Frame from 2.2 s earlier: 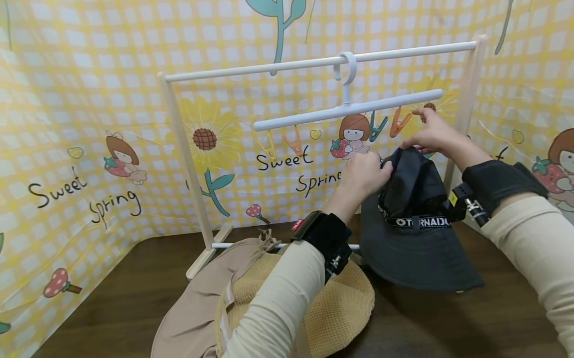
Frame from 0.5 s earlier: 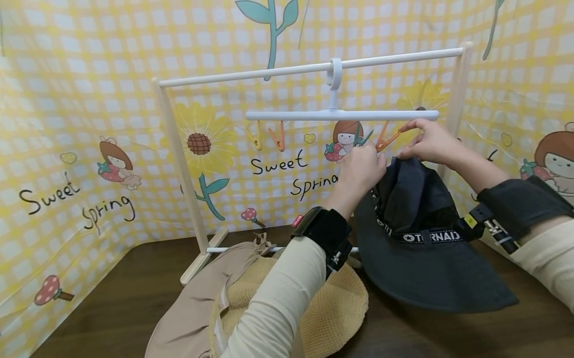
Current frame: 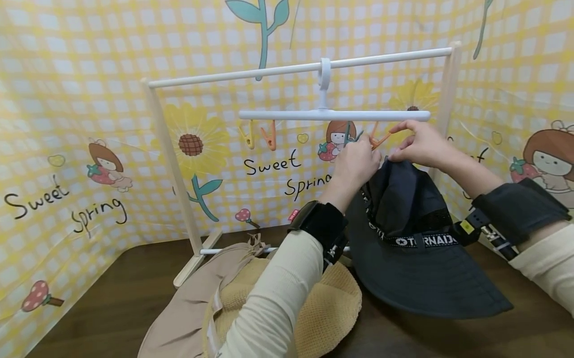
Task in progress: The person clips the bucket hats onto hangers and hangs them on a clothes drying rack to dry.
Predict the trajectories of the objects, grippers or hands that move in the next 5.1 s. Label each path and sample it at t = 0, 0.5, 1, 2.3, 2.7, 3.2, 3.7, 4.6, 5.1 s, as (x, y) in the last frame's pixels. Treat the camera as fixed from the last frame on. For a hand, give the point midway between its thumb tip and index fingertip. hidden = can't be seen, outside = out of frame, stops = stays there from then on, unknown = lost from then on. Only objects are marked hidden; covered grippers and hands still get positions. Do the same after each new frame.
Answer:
black bucket hat with lettered band: (416, 237) (418, 238) (417, 239) (407, 242) (406, 242) (404, 244) (407, 243) (410, 250) (410, 249)
left hand: (363, 148) (372, 138) (377, 137) (372, 140) stops
right hand: (377, 144) (379, 144) (380, 148) (374, 162) (372, 163) (376, 162) (371, 163) (371, 172) (369, 172)

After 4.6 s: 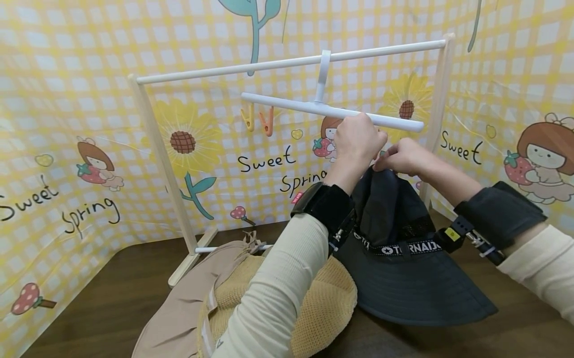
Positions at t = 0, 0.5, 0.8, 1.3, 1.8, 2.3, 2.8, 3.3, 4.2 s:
black bucket hat with lettered band: (404, 247) (404, 245) (404, 243) (405, 241) (404, 241) (402, 237) (403, 235) stops
right hand: (365, 168) (363, 168) (366, 169) (367, 169) (366, 168) (366, 164) (364, 161) (365, 158) (365, 154)

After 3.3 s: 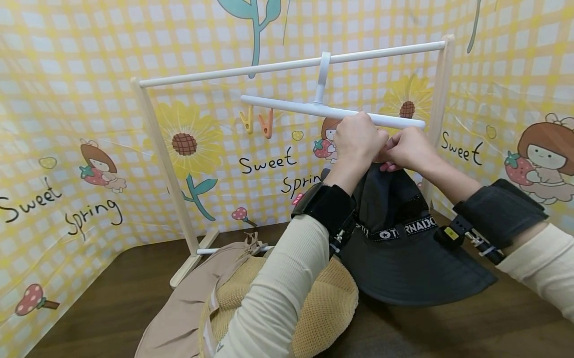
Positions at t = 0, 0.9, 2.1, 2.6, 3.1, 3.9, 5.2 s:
black bucket hat with lettered band: (403, 234) (403, 232) (393, 229) (394, 227) (393, 226) (388, 227) (383, 226)
left hand: (362, 136) (363, 136) (358, 156) (350, 167) (336, 183) (308, 234) (277, 275)
right hand: (365, 159) (366, 155) (368, 161) (371, 160) (369, 166) (350, 191) (327, 249)

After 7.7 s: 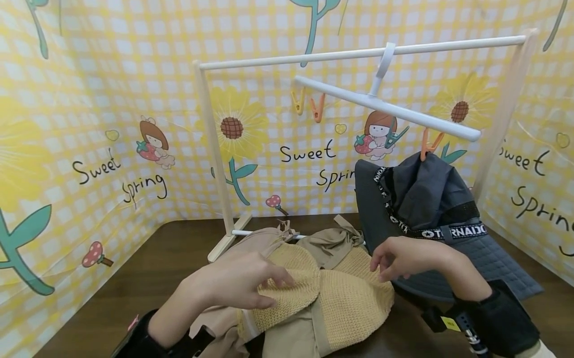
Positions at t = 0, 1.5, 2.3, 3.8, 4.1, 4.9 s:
right hand: (364, 275) (363, 282) (366, 284) (373, 290) stops

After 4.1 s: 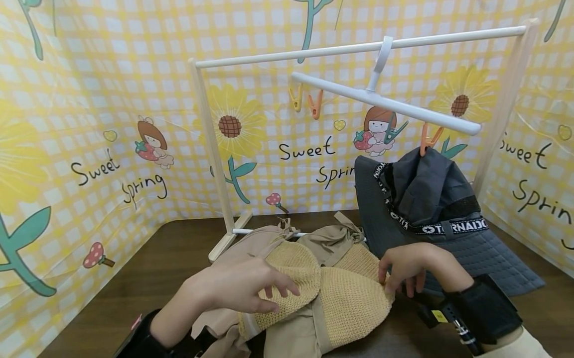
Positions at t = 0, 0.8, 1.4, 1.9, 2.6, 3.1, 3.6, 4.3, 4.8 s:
woven straw hat with beige fabric brim: (333, 299) (333, 299) (332, 298) (331, 297) (330, 294) (330, 290) (331, 289) stops
right hand: (374, 288) (372, 288) (376, 285) (373, 280) (370, 265) (360, 247) (358, 242) (358, 233) (359, 231)

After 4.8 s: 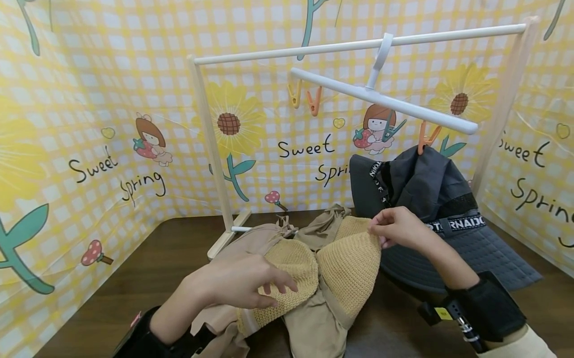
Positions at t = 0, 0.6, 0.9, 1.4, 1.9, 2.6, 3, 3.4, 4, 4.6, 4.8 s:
woven straw hat with beige fabric brim: (331, 283) (334, 284) (334, 283) (335, 283) (335, 281) (335, 279) (336, 276) (336, 274) (338, 270) (347, 267) (351, 265)
left hand: (278, 298) (277, 298) (278, 297) (278, 296) (278, 296) (275, 285) (282, 278) (288, 274) (294, 270) (297, 259) (304, 256)
right hand: (358, 229) (364, 234) (364, 232) (365, 232) (363, 227) (360, 222) (359, 220) (355, 215) (353, 208) (355, 197) (355, 193)

